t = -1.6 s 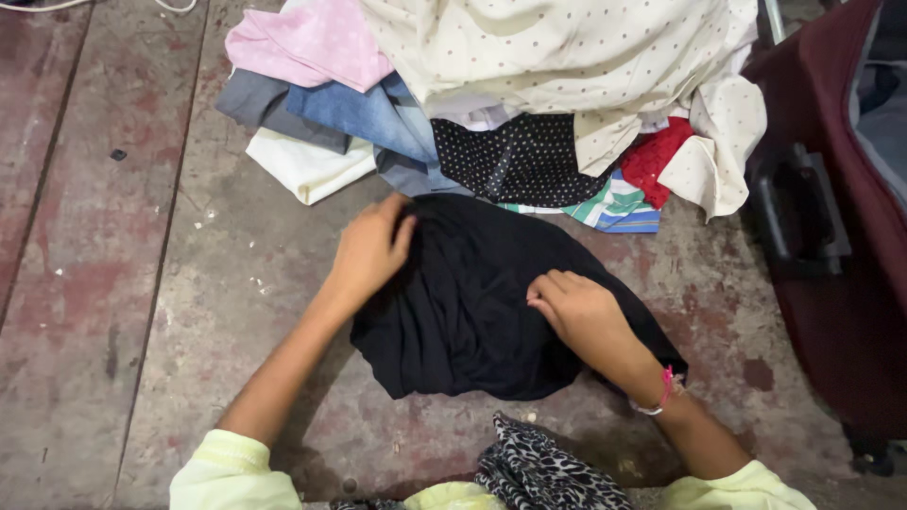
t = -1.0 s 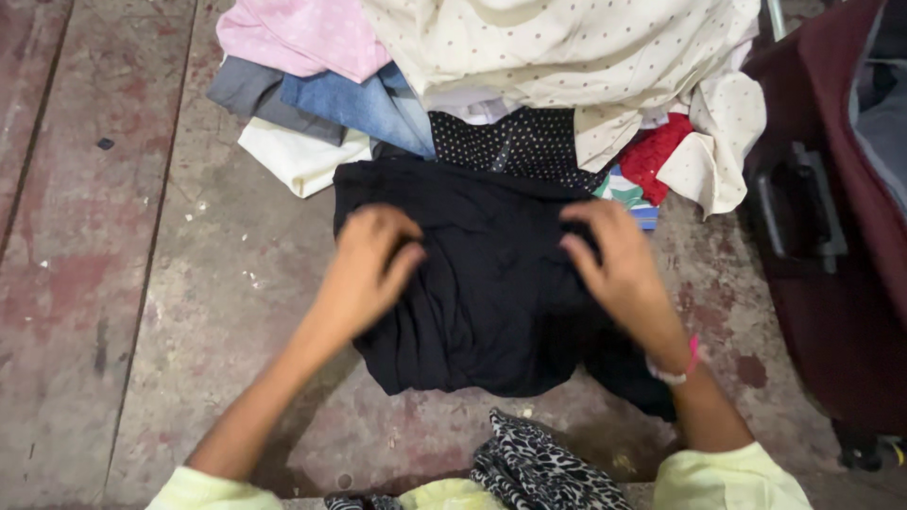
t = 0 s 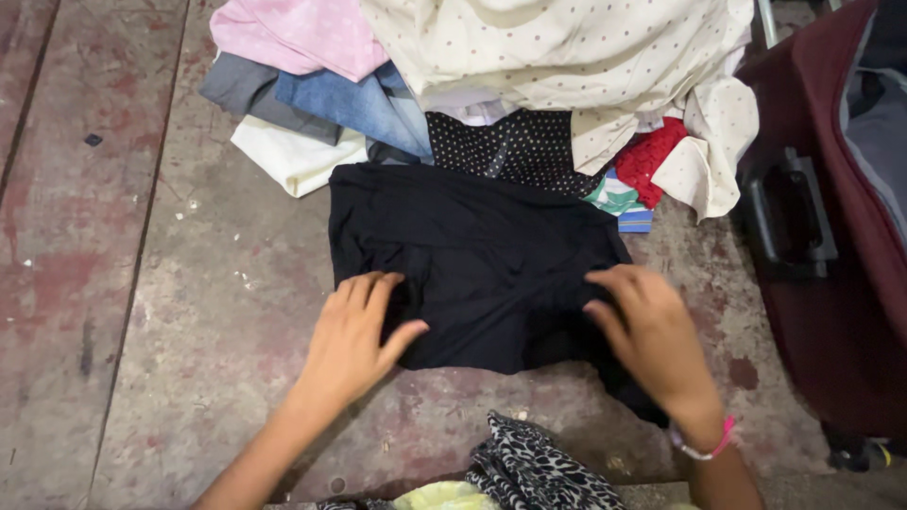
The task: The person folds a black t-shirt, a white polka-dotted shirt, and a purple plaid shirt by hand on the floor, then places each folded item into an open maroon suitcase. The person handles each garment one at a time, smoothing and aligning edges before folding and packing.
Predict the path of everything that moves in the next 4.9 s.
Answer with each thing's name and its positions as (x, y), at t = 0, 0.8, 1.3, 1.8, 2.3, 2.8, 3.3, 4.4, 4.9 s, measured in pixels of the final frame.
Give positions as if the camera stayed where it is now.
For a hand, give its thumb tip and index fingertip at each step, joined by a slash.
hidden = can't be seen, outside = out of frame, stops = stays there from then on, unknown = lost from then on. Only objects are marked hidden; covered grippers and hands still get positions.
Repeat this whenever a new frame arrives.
black t-shirt: (485, 272) (484, 278) (496, 274) (489, 276) (491, 268) (489, 286) (487, 299) (497, 275) (499, 276)
left hand: (415, 322)/(393, 277) (307, 303)/(318, 296) (319, 332)/(302, 338) (296, 323)/(276, 298) (355, 331)/(331, 293) (382, 372)/(390, 347) (377, 435)/(381, 395) (362, 257)/(351, 208) (349, 361)/(331, 335)
right hand: (592, 307)/(596, 278) (671, 318)/(661, 279) (735, 321)/(713, 286) (541, 382)/(537, 357) (539, 334)/(537, 313) (560, 349)/(565, 339) (593, 406)/(585, 365) (530, 299)/(536, 270) (531, 342)/(549, 293)

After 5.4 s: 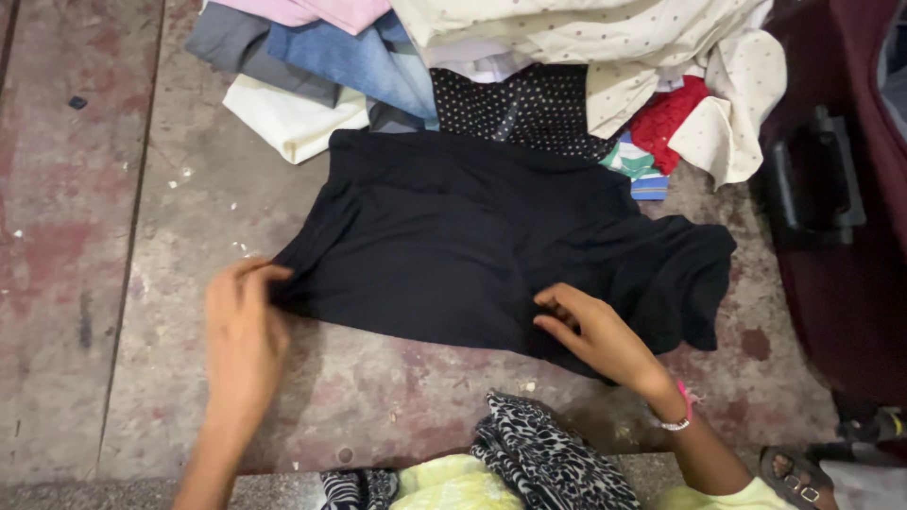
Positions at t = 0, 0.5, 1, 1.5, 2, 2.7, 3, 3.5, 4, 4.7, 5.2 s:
black t-shirt: (503, 244) (502, 239) (492, 250) (494, 250) (506, 253) (512, 261) (517, 267) (516, 269) (520, 265) (544, 243) (530, 266)
left hand: (267, 307)/(280, 274) (532, 309)/(527, 295) (505, 300)/(501, 295) (507, 298)/(503, 293) (540, 271)/(554, 242) (548, 373)/(544, 363) (617, 229)/(649, 204) (631, 200)/(661, 191) (609, 164)/(640, 153) (530, 120)/(558, 92) (495, 235)/(542, 236)
right hand: (539, 323)/(540, 304) (541, 351)/(546, 304) (703, 358)/(697, 311) (776, 335)/(767, 327) (740, 291)/(753, 271) (757, 358)/(777, 330) (726, 267)/(747, 229) (643, 233)/(638, 203) (735, 238)/(748, 220) (800, 139)/(816, 121) (773, 297)/(768, 274)

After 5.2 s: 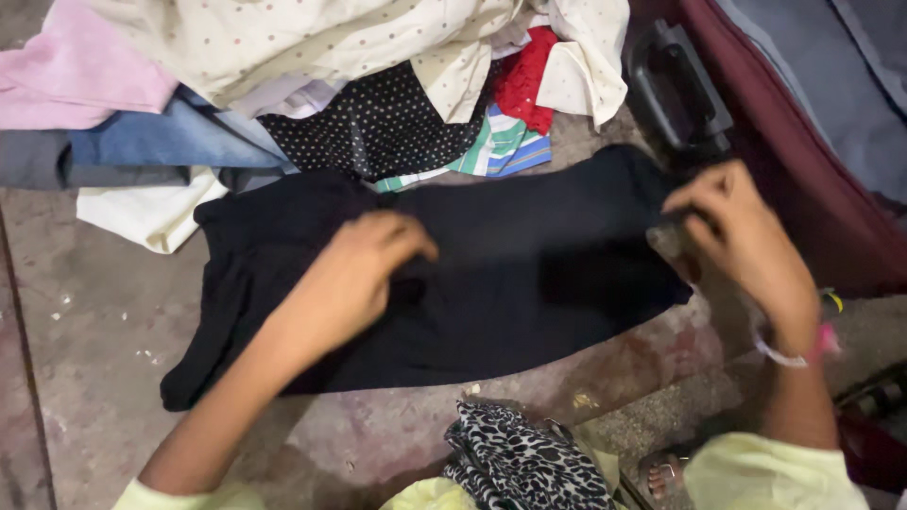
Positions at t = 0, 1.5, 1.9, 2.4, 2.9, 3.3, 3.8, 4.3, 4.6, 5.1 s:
left hand: (377, 270)/(423, 255) (469, 226)/(470, 197) (527, 274)/(533, 241) (528, 277)/(534, 244) (533, 281)/(537, 247) (536, 282)/(540, 247) (367, 255)/(366, 227) (230, 230)/(209, 196) (203, 205)/(199, 200) (206, 207)/(194, 203)
right hand: (688, 225)/(674, 204) (703, 185)/(708, 156) (626, 229)/(661, 211) (663, 211)/(681, 202) (720, 222)/(727, 201) (677, 233)/(700, 234) (626, 233)/(649, 213) (396, 339)/(376, 298) (432, 234)/(444, 228) (403, 252)/(387, 224)

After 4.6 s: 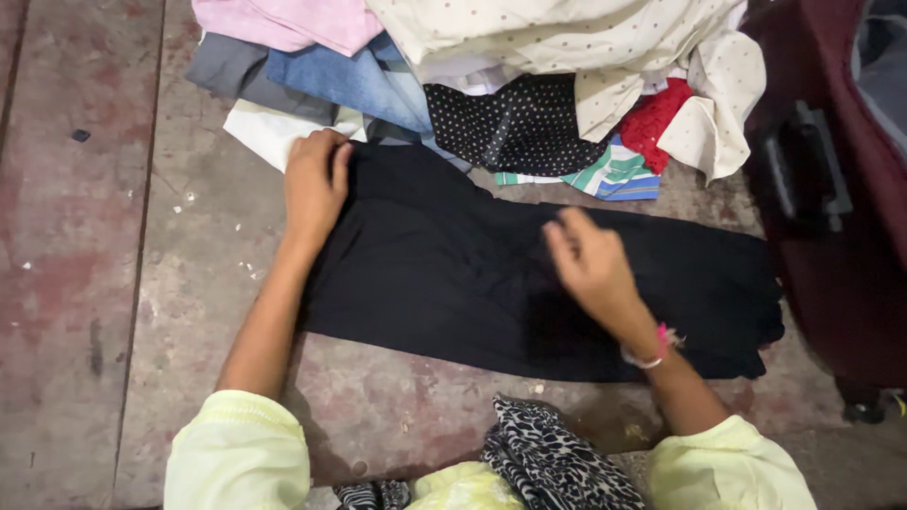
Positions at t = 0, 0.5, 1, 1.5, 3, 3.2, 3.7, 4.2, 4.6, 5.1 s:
black t-shirt: (524, 280) (522, 278) (515, 280) (517, 279) (523, 286) (518, 287) (509, 285) (507, 279) (460, 269) (464, 271)
left hand: (347, 148)/(344, 143) (347, 151)/(338, 144) (331, 140)/(327, 132) (315, 141)/(320, 131) (468, 271)/(468, 222) (467, 268)/(468, 221) (583, 325)/(606, 289) (602, 267)/(619, 265) (580, 273)/(568, 269) (550, 302)/(546, 285)
right hand: (549, 233)/(558, 232) (521, 241)/(519, 211) (510, 213)/(514, 199) (372, 323)/(349, 292) (693, 290)/(736, 256) (738, 304)/(789, 289) (753, 311)/(783, 316) (709, 286)/(730, 250) (658, 335)/(661, 289) (537, 397)/(523, 342)

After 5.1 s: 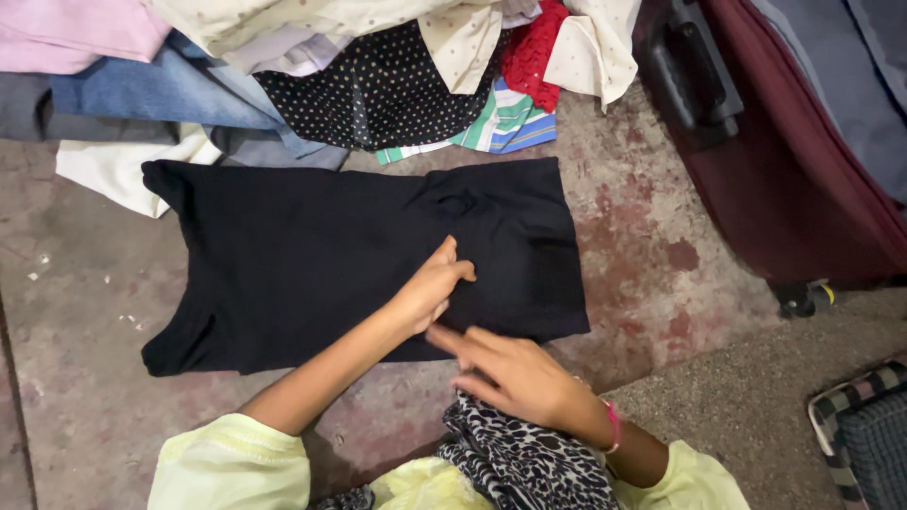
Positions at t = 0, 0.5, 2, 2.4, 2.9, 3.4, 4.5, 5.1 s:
black t-shirt: (368, 266) (370, 264) (371, 263) (347, 269) (336, 271) (332, 270) (420, 261) (419, 261)
left hand: (474, 272)/(471, 254) (469, 276)/(452, 236) (470, 293)/(448, 240) (409, 305)/(394, 231) (369, 328)/(351, 250) (351, 307)/(340, 255) (426, 301)/(418, 240) (358, 245)/(404, 242)
right hand: (456, 383)/(431, 331) (463, 201)/(472, 176) (444, 208)/(442, 186) (420, 167)/(425, 151) (362, 181)/(371, 164) (457, 186)/(468, 150) (592, 232)/(590, 207) (426, 305)/(385, 243)

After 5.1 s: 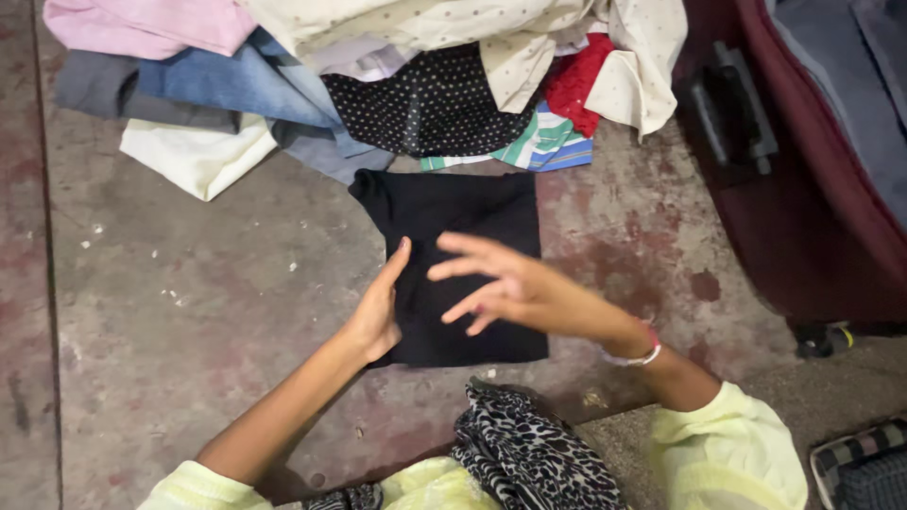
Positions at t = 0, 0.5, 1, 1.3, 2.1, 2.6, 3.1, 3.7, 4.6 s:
black t-shirt: (461, 266) (433, 268) (417, 268) (421, 273) (425, 262) (462, 256) (472, 315) (449, 282) (443, 284)
left hand: (407, 244)/(446, 247) (369, 258)/(404, 265) (355, 294)/(332, 240) (359, 333)/(322, 274) (489, 353)/(515, 328) (446, 356)/(456, 337) (373, 279)/(367, 264) (366, 293)/(341, 248) (374, 368)/(363, 359)
right hand: (477, 308)/(443, 245) (532, 267)/(515, 220) (436, 302)/(425, 238) (457, 280)/(454, 220) (508, 193)/(500, 178) (560, 255)/(546, 210) (556, 232)/(562, 201) (529, 250)/(541, 198) (542, 352)/(544, 334)

